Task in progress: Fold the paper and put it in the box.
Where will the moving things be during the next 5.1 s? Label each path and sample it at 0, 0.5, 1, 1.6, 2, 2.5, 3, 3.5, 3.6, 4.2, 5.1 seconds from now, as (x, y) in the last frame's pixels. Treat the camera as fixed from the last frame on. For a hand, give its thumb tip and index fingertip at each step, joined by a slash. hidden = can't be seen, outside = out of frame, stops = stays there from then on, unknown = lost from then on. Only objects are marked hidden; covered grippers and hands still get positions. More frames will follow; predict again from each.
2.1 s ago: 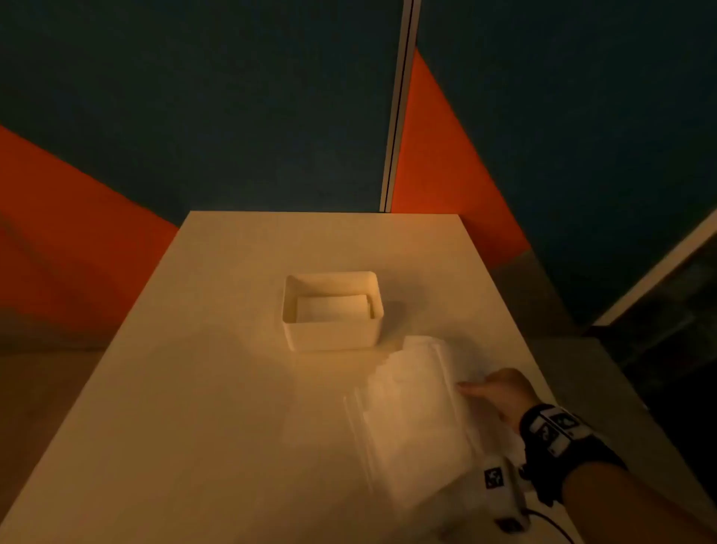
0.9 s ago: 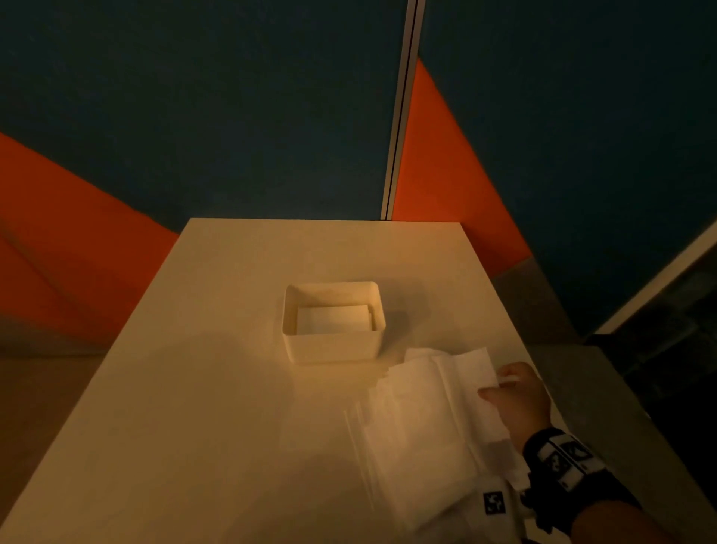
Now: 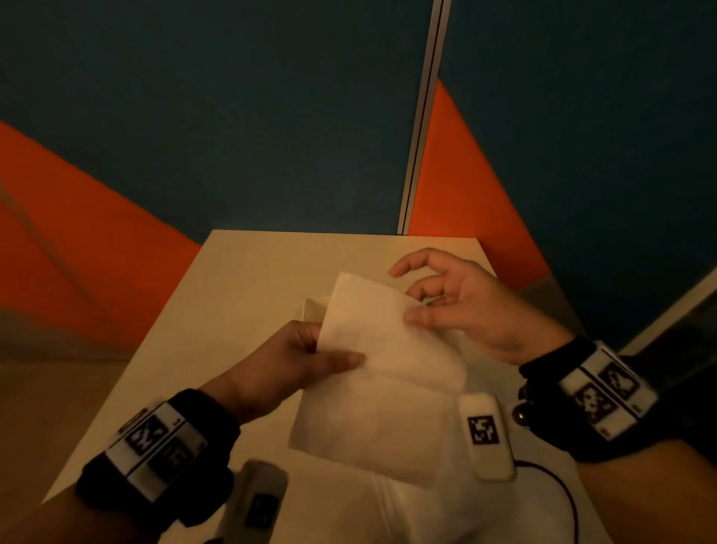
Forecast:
white paper sheet: (379, 379) (370, 326) (365, 385) (234, 426) (218, 449) (234, 447) stops
white paper sheet: hidden hidden hidden hidden hidden hidden (454, 445) (464, 436) (447, 434) (431, 439) (430, 409)
left hand: (359, 362)/(371, 353) (333, 320)/(354, 313) (340, 378)/(353, 358) (248, 417)/(254, 390) (210, 464)/(211, 438) (221, 470)/(219, 445) (253, 438)/(244, 409) (331, 409)/(336, 378) (357, 409)/(362, 371) (368, 399)/(371, 381) (399, 397)/(406, 376)
right hand: (401, 318)/(392, 276) (409, 339)/(399, 327) (391, 367)/(393, 352) (403, 369)/(399, 360) (454, 381)/(451, 377) (477, 410)/(485, 403) (475, 431)/(486, 400) (458, 401)/(454, 363) (438, 398)/(428, 354) (458, 380)/(461, 380) (408, 365)/(407, 354)

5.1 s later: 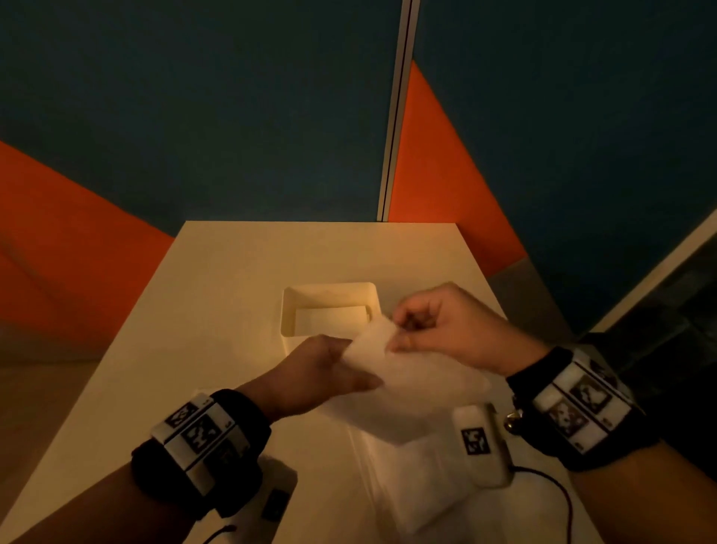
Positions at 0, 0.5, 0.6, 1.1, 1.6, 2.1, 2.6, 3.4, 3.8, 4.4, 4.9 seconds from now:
white paper sheet: (403, 384) (357, 329) (366, 342) (345, 383) (179, 409) (199, 436) (208, 416) stops
white paper sheet: hidden hidden hidden hidden hidden hidden (440, 425) (381, 387) (349, 351) (370, 363) (301, 388)
left hand: (379, 379)/(386, 357) (329, 321)/(345, 309) (327, 326)/(343, 311) (326, 351)/(343, 344) (205, 405)/(210, 372) (200, 445)/(203, 416) (213, 440)/(207, 420) (363, 385)/(365, 378) (338, 332)/(344, 328) (323, 373)/(346, 342) (289, 388)/(303, 357)
right hand: (387, 346)/(385, 335) (399, 331)/(388, 312) (404, 325)/(393, 316) (372, 358)/(366, 308) (403, 346)/(397, 331) (433, 369)/(429, 359) (442, 405)/(455, 397) (371, 351)/(368, 342) (393, 342)/(382, 321) (412, 301)/(395, 329) (374, 355)/(371, 344)

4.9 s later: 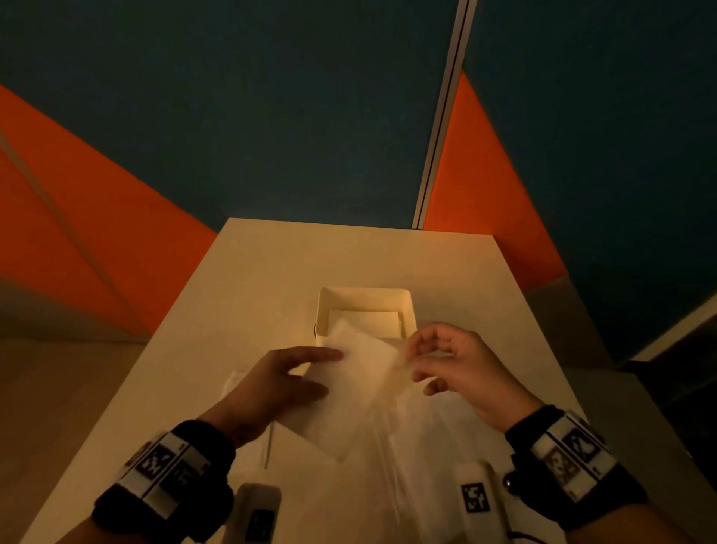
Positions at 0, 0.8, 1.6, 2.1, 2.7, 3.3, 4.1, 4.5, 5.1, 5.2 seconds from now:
white paper sheet: (342, 387) (249, 411) (254, 420) (254, 420) hidden hidden hidden hidden hidden hidden
white paper sheet: hidden hidden (473, 443) (445, 435) (398, 334) (412, 371) (250, 424) (261, 432) stops
left hand: (326, 387)/(341, 357) (235, 421)/(245, 393) (255, 427)/(247, 414) (342, 399)/(340, 369) (372, 326)/(379, 323) (356, 346)/(372, 348) (222, 430)/(230, 406) (238, 442)/(237, 422) (291, 393)/(288, 364) (311, 387)/(312, 363)
right hand: (411, 363)/(408, 351) (439, 383)/(436, 377) (488, 430)/(499, 427) (450, 399)/(454, 392) (446, 339)/(438, 306) (460, 325)/(443, 345) (503, 382)/(493, 375) (475, 394)/(486, 359) (481, 379)/(488, 378) (484, 376)/(489, 374)

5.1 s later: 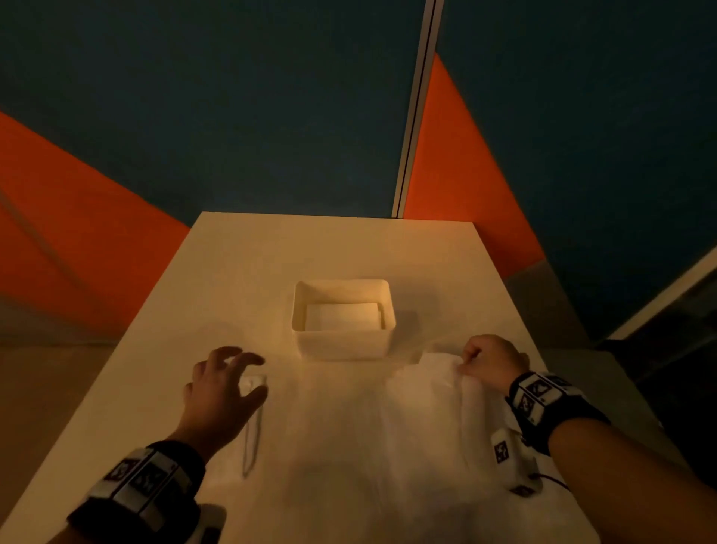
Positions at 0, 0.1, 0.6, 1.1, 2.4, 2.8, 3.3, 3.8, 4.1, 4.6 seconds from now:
white paper sheet: (437, 417) (439, 412) (413, 367) (360, 351) (216, 416) (228, 422) (234, 417) stops
white paper sheet: hidden hidden hidden hidden hidden hidden (439, 421) (439, 425) (443, 387) (366, 349)
left hand: (267, 391)/(263, 361) (287, 383)/(287, 359) (374, 373)/(382, 380) (340, 332)/(346, 323) (210, 419)/(214, 388) (220, 435)/(217, 412) (228, 427)/(219, 402) (264, 393)/(258, 368) (358, 425)/(355, 411) (341, 327)/(346, 310)
right hand: (460, 366)/(466, 365) (462, 363)/(466, 361) (415, 304)/(417, 274) (402, 341)/(392, 319) (415, 357)/(415, 343) (455, 357)/(454, 347) (437, 402)/(434, 367) (437, 381)/(444, 375) (418, 347)/(418, 340) (408, 334)/(395, 304)

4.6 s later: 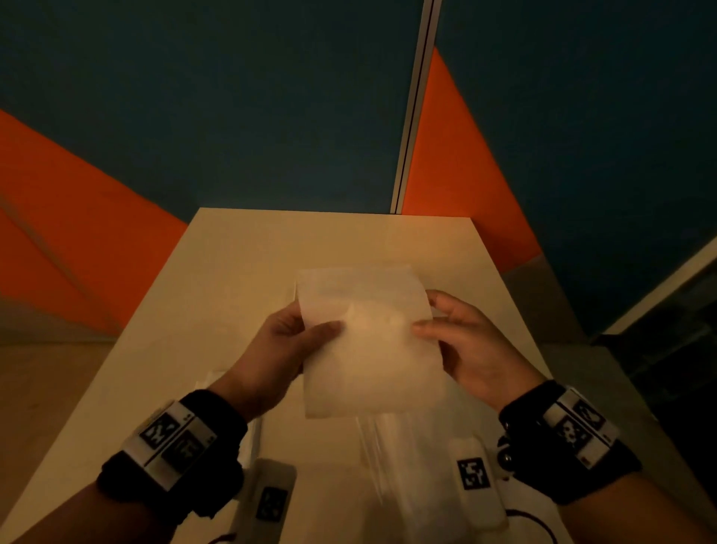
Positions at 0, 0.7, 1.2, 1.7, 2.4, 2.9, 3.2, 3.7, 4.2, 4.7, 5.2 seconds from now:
white paper sheet: (370, 341) (372, 373) (256, 365) (230, 415) (232, 410) (232, 410) (232, 410) (232, 410) (232, 410) (232, 410) hidden
white paper sheet: hidden hidden hidden hidden (440, 425) (449, 403) (406, 360) (365, 344) (373, 363) (256, 383) (233, 417)
left hand: (343, 320)/(348, 304) (318, 314)/(346, 339) (250, 363)/(256, 333) (222, 432)/(221, 406) (238, 408)/(227, 380) (305, 389)/(308, 378) (369, 368)/(381, 385) (331, 335)/(339, 308) (320, 320)/(352, 341) (248, 377)/(252, 344) (219, 430)/(219, 404)
right hand: (410, 327)/(397, 298) (395, 344)/(394, 338) (403, 335)/(400, 330) (450, 359)/(446, 353) (450, 402)/(447, 372) (456, 361)/(463, 355) (409, 314)/(413, 313) (409, 338)/(399, 315) (397, 346)/(395, 340) (416, 348)/(413, 343) (450, 363)/(446, 357)

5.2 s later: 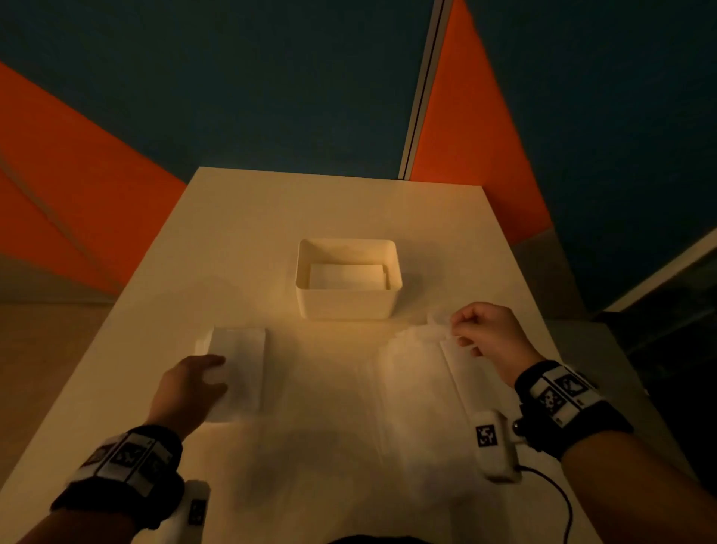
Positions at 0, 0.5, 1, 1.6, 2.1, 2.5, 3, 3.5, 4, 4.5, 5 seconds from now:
white paper sheet: (235, 372) (251, 363) (251, 363) (251, 363) (251, 363) (251, 363) (251, 363) (251, 363) (251, 363) hidden hidden
white paper sheet: hidden (432, 394) (436, 395) (435, 396) (445, 386) (385, 320) (386, 306) (388, 332) (298, 326) (237, 372) (236, 372)
left hand: (222, 389)/(222, 364) (263, 363)/(253, 336) (301, 355)/(299, 328) (314, 361)/(313, 335) (326, 364)/(326, 345) (354, 345)/(371, 319) (344, 309)/(351, 275) (351, 329)/(366, 311) (291, 330)/(299, 299) (233, 389)/(230, 362) (242, 390)/(230, 361)
right hand: (456, 331)/(452, 325) (440, 376)/(435, 339) (443, 356)/(439, 335) (450, 345)/(416, 333) (435, 341)/(442, 340) (425, 278)/(426, 274) (419, 304)/(409, 288) (420, 302)/(410, 277) (396, 308)/(396, 279) (454, 341)/(450, 325) (465, 384)/(462, 351)

